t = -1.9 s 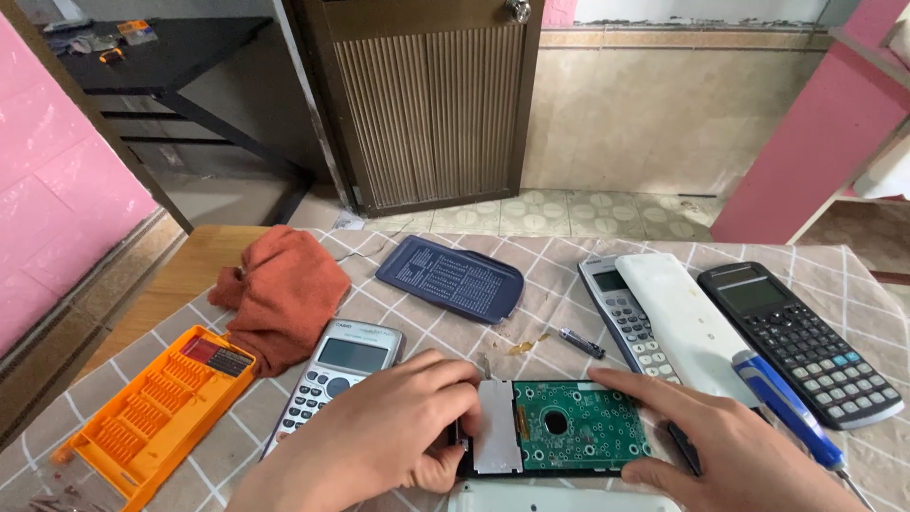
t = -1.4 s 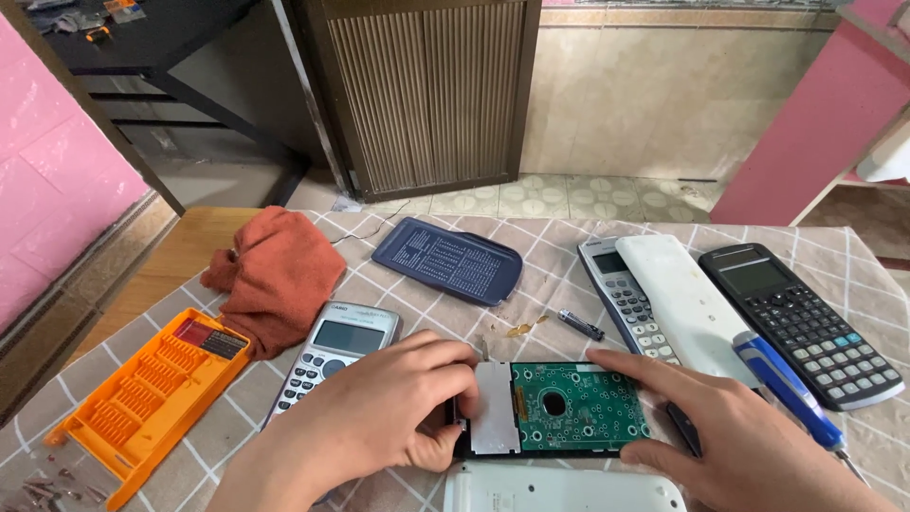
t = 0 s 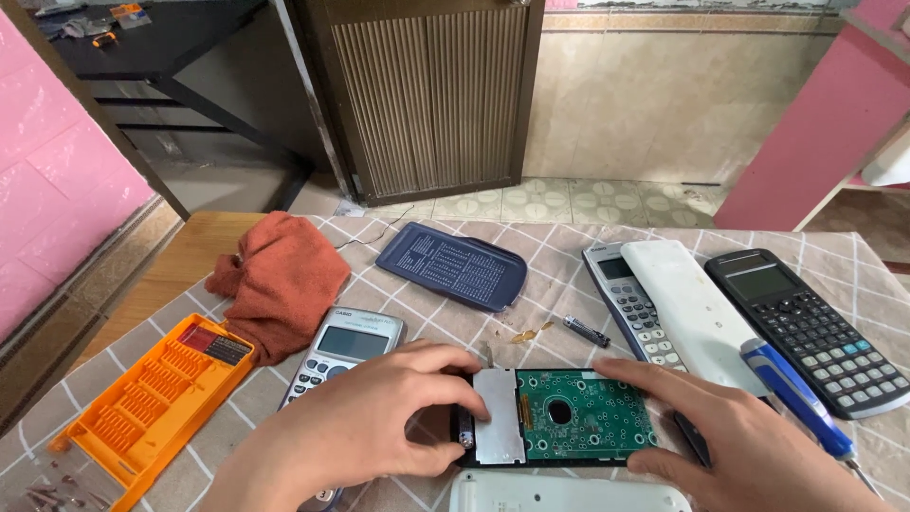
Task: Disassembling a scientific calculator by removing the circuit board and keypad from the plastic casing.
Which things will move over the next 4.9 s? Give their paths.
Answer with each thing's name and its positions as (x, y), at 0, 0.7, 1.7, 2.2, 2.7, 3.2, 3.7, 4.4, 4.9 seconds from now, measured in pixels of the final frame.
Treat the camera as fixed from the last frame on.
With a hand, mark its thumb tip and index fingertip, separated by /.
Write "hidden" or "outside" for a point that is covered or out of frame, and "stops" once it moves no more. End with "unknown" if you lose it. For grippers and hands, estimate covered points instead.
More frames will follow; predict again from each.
black calculator front casing: (546, 420) (546, 420) (545, 421) (550, 426) (556, 430) (559, 428) (550, 424) (552, 437) (551, 437)
green circuit board: (583, 415) (583, 415) (583, 415) (598, 416) (636, 343) stops
small LCD screen with white back: (498, 417) (498, 417) (498, 417) (498, 417) (498, 417) (513, 402) (470, 335) (489, 308) (505, 334)
AAA battery: (466, 431) (441, 343) (447, 339) stops
left hand: (462, 453)/(484, 427) (454, 352)/(459, 318) (524, 443)/(522, 354) (505, 473)/(545, 354) (509, 477)/(525, 323) (524, 411)/(511, 395) (453, 316)/(455, 330) (459, 323)/(470, 308) (490, 356)/(502, 343)
right hand: (629, 454)/(594, 357) (631, 457)/(593, 363) (627, 467)/(593, 366) (618, 459)/(596, 353) (641, 389)/(651, 322) (631, 408)/(617, 368) (596, 465)/(578, 392) (600, 477)/(572, 409) (599, 477)/(572, 415)

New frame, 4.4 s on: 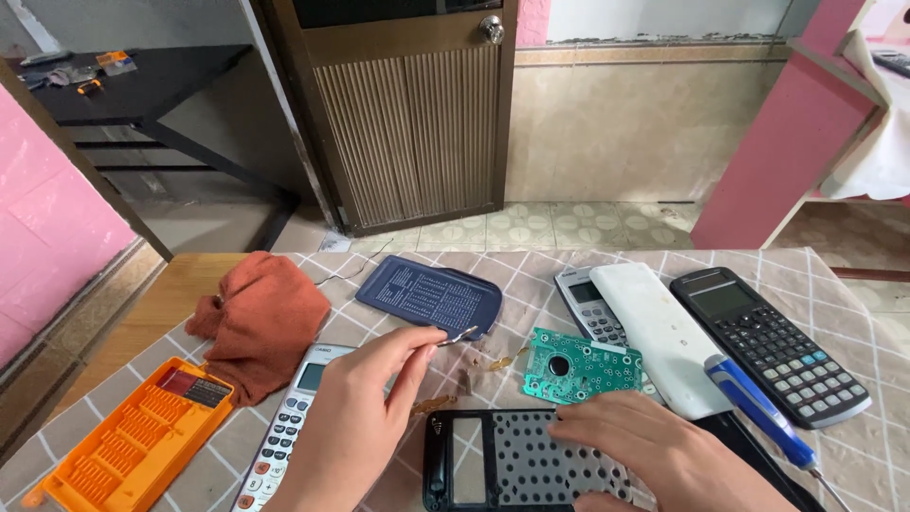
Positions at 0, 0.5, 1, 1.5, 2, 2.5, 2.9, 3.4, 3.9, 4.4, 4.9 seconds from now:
black calculator front casing: (526, 461) (525, 461) (527, 461) (530, 460) (538, 460) (537, 466) (526, 460) (528, 460) (526, 462) (516, 447) (514, 445)
small LCD screen with white back: (458, 338) (475, 363) (452, 360) (447, 351) stops
dotted rubber keypad membrane: (557, 458) (557, 458) (557, 458) (557, 458) (562, 455) (550, 441) (636, 336) (622, 340) stops
bunch of calculator keys: hidden hidden hidden hidden hidden (574, 464) (574, 464) (574, 464) (564, 458) (556, 443) (560, 453)
left hand: (430, 354)/(442, 338) (461, 385)/(473, 371) (437, 382)/(448, 377) (505, 466)/(507, 433) (515, 499)/(522, 459) (509, 482)/(525, 422) (470, 421)/(473, 401) (476, 439)/(471, 409) (475, 421)/(457, 416) (458, 401)/(465, 397) (463, 386)/(477, 384)
right hand: (572, 498)/(544, 432) (572, 499)/(545, 438) (572, 490)/(547, 439) (569, 492)/(547, 447) (575, 480)/(552, 444) (587, 435)/(561, 423) (644, 382)/(645, 348) (616, 436)/(607, 416) (616, 437)/(600, 406) (618, 426)/(606, 367) (607, 433)/(595, 401)

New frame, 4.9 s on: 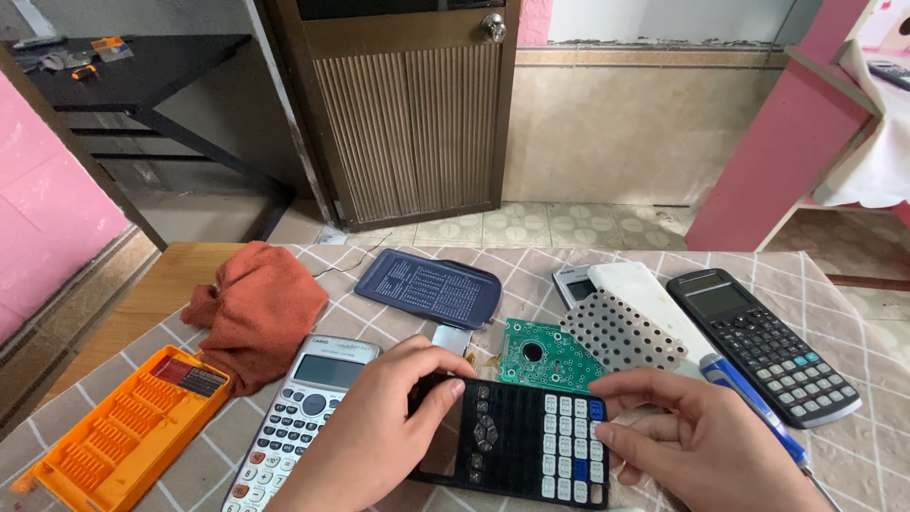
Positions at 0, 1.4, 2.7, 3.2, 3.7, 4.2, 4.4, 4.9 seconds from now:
black calculator front casing: (509, 441) (521, 459) (525, 456) (525, 453) (528, 455) (528, 456) (531, 454) (536, 443)
bunch of calculator keys: (557, 447) (536, 455) (551, 445) (557, 440) (560, 443) (565, 447) (572, 447) (609, 441)
left hand: (459, 381)/(474, 380) (486, 394)/(504, 397) (479, 390)/(506, 394) (480, 393)/(506, 391) (483, 394)/(507, 390) (485, 396)/(507, 393) (483, 395)/(506, 391) (489, 391)/(512, 390)
right hand: (601, 431)/(590, 399) outside/(507, 403) (526, 511)/(511, 438) (532, 508)/(506, 449) outside/(498, 440) outside/(500, 439) (549, 501)/(500, 457) (536, 487)/(524, 390)

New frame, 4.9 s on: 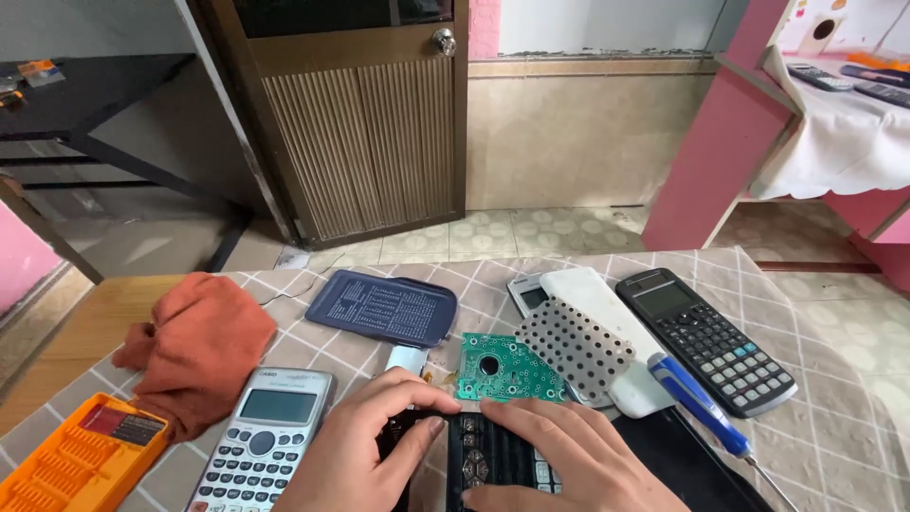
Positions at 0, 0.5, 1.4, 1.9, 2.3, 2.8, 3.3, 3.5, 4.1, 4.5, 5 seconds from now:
black calculator front casing: (486, 464) (482, 473) (494, 459) (496, 459) (493, 451) (501, 460) (503, 473) (497, 479) (487, 481) (481, 470) (483, 466)
AAA battery: (367, 386) (367, 386) (356, 404) (367, 399) (358, 400) stops
bunch of calculator keys: (532, 466) (525, 470) hidden hidden hidden hidden (550, 491) (547, 495) (530, 490) (528, 483) (530, 482)
left hand: (437, 415)/(460, 411) (434, 421)/(456, 422) (335, 407)/(339, 384) (366, 419)/(379, 403) (342, 433)/(375, 393) (339, 430)/(385, 380) (450, 506)/(462, 455) outside/(487, 479) outside/(477, 489) outside/(472, 464) outside/(471, 464)
right hand: (487, 510)/(473, 410) outside/(459, 491) (506, 506)/(480, 449) (493, 503)/(476, 452) (496, 487)/(472, 445) (492, 502)/(477, 456) outside/(474, 442) outside/(478, 439) outside/(477, 454) outside/(490, 459) (515, 509)/(488, 459)

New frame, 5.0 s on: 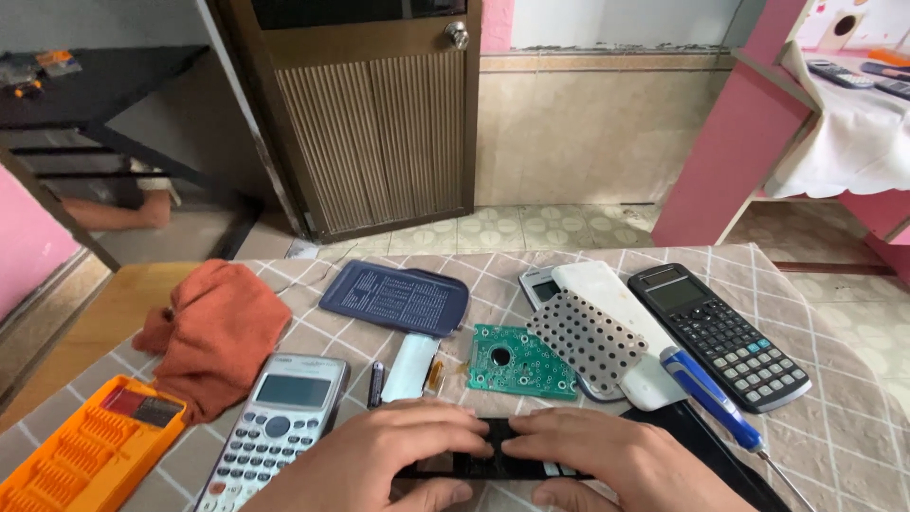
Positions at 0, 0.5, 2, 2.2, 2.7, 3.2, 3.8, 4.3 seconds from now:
black calculator front casing: (502, 449) (496, 448) (501, 463) (496, 458) (502, 465) (504, 474) stops
bunch of calculator keys: (549, 465) (543, 463) (546, 486) (539, 475) (531, 477) (523, 479) (523, 476) (535, 474)
left hand: (467, 491)/(490, 446) (464, 482)/(471, 459) (461, 511)/(470, 482) (468, 500)/(495, 471) (468, 478)/(495, 456) (472, 477)/(498, 449) (471, 482)/(498, 446) (473, 487)/(502, 453)
right hand: (534, 491)/(505, 444) (535, 487)/(514, 463) outside/(505, 467) (531, 495)/(501, 454) (537, 472)/(505, 451) (541, 466)/(511, 457) (535, 478)/(511, 456) (527, 482)/(508, 450)

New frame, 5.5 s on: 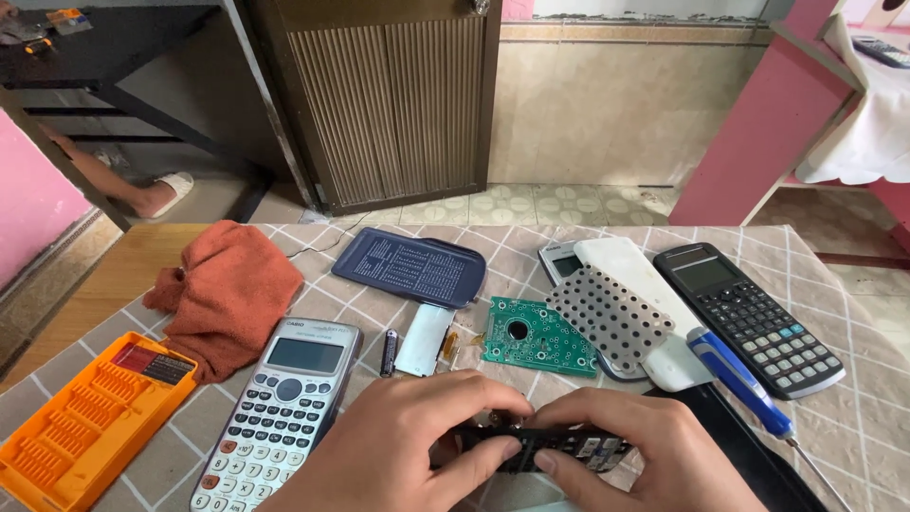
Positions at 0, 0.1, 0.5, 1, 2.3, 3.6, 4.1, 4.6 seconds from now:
black calculator front casing: (529, 448) (528, 448) (528, 446) (519, 447) (497, 414) (518, 443) (592, 396) (574, 402)
bunch of calculator keys: (576, 448) (575, 450) (566, 442) (519, 438) stops
left hand: (516, 443)/(527, 415) (512, 445)/(525, 416) (504, 435)/(514, 417) (492, 437)/(512, 398) (477, 393)/(469, 343) (459, 344)/(480, 348) (444, 438)/(447, 433) (492, 401)/(485, 396)
right hand: (539, 458)/(526, 429) (537, 461)/(527, 429) (547, 445)/(530, 422) (556, 447)/(534, 407) (583, 421)/(561, 378) (556, 454)/(559, 437) (628, 364)/(631, 354) (612, 378)/(615, 370)

